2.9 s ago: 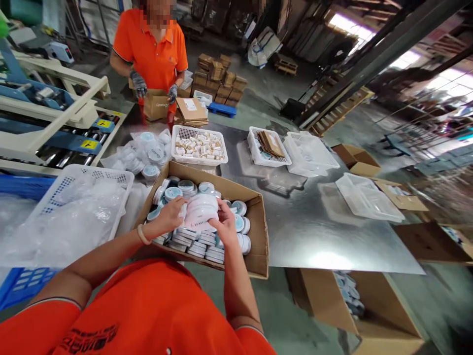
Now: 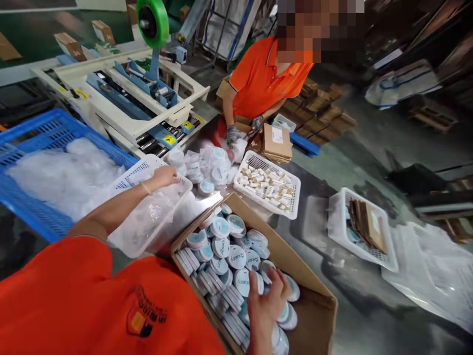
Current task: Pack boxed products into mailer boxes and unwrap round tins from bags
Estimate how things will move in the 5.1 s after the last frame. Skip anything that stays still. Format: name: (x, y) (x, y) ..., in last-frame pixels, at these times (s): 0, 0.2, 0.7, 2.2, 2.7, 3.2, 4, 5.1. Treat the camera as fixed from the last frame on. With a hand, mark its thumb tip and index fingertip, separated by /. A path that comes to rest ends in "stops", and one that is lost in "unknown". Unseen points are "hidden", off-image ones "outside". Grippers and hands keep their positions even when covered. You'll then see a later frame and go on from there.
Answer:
clear plastic bag: (164, 200) (154, 216) (219, 252) (214, 257) (227, 246) (231, 243) (231, 234) hidden
stack of round white tins: hidden hidden hidden (278, 281) (254, 240) (237, 242) (229, 236) hidden
left hand: (180, 180)/(175, 178) (170, 200)/(165, 200) (232, 231)/(222, 224) (198, 244)/(205, 250) (212, 236)/(218, 239) (216, 238)/(226, 235) (221, 230)/(238, 220) unknown
right hand: (250, 269)/(263, 265) (236, 258)/(242, 251) (226, 260)/(227, 250) (266, 263)/(269, 259) (251, 245)/(258, 241) (229, 255)/(242, 243) (242, 251)/(250, 241) (246, 278)/(252, 276)

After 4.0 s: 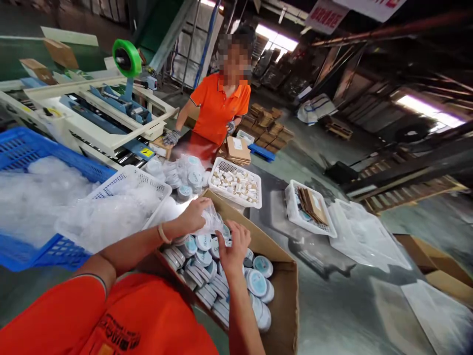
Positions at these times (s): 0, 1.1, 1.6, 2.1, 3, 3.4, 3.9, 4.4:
clear plastic bag: hidden hidden (93, 217) (115, 211) (205, 221) (198, 198) (201, 202) (207, 213)
stack of round white tins: hidden hidden hidden hidden hidden (182, 235) (205, 221) (214, 217)
right hand: (218, 230)/(224, 221) (226, 257)/(232, 257) (204, 245)/(208, 239) (183, 240)/(187, 234) (214, 210)/(211, 222) (180, 238)/(180, 240) (206, 211)/(208, 220) (210, 228)/(224, 218)

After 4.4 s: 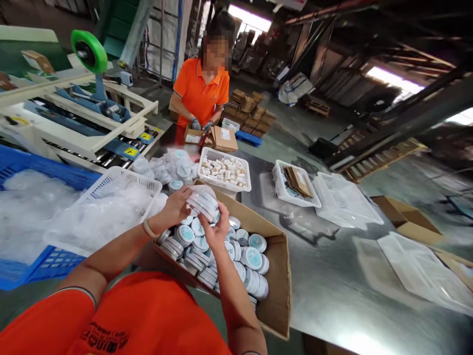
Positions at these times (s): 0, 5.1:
right hand: (201, 214)/(213, 203) (205, 224)/(215, 216)

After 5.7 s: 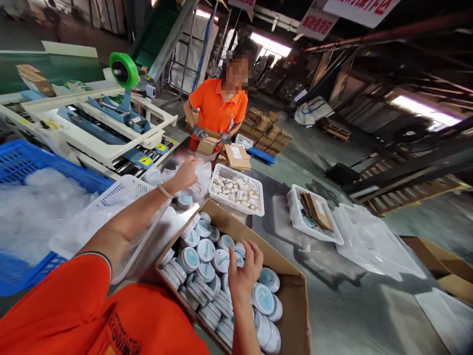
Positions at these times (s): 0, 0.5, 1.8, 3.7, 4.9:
clear plastic bag: hidden hidden (208, 248) (204, 243) (203, 174)
stack of round white tins: hidden hidden hidden (223, 236) (203, 176)
left hand: (191, 175)/(199, 168) (176, 200)/(182, 200) (220, 246)/(211, 226) (204, 239)/(212, 235) (217, 161)/(215, 164)
right hand: (233, 247)/(239, 240) (221, 255)/(229, 249) (208, 240)/(212, 241) (220, 249)/(233, 238) (247, 277)/(255, 274)

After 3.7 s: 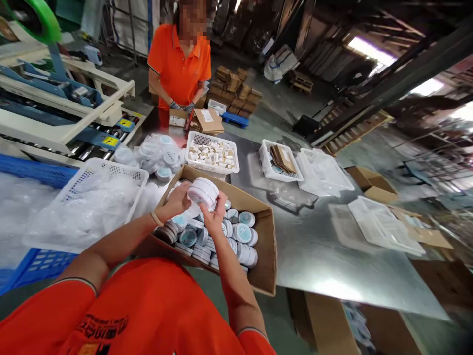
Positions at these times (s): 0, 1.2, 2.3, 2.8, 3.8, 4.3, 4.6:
clear plastic bag: (189, 204) (178, 143) hidden hidden hidden hidden hidden
stack of round white tins: (204, 193) (178, 145) hidden hidden hidden hidden hidden
clear plastic bag: hidden hidden (83, 208) (128, 209) (182, 199) (191, 188) (192, 190)
left hand: (188, 200)/(195, 195) (189, 127)/(187, 130) (78, 194)/(73, 199) (128, 188)/(123, 190) (184, 202)/(174, 195) (184, 184)/(185, 188) (180, 194)/(187, 198)
right hand: (202, 203)/(213, 192) (229, 221)/(236, 217) (192, 213)/(195, 208) (151, 198)/(145, 181) (193, 196)/(204, 193) (191, 207)/(197, 210) (160, 229)/(170, 226)

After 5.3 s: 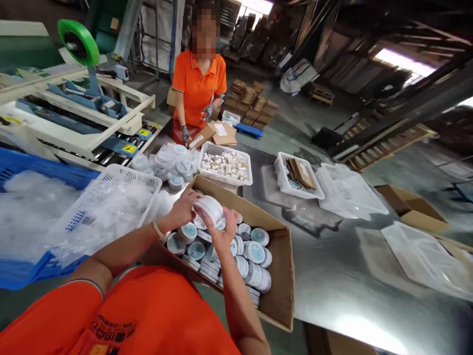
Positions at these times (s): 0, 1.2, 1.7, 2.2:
clear plastic bag: hidden (122, 195) (129, 194) (194, 213)
left hand: (192, 213)/(204, 200) (128, 172)/(127, 170) (137, 173)/(131, 177) (193, 189)/(186, 191)
right hand: (204, 217)/(215, 209) (220, 218)/(229, 212) (187, 216)/(190, 210) (205, 211)/(208, 214)

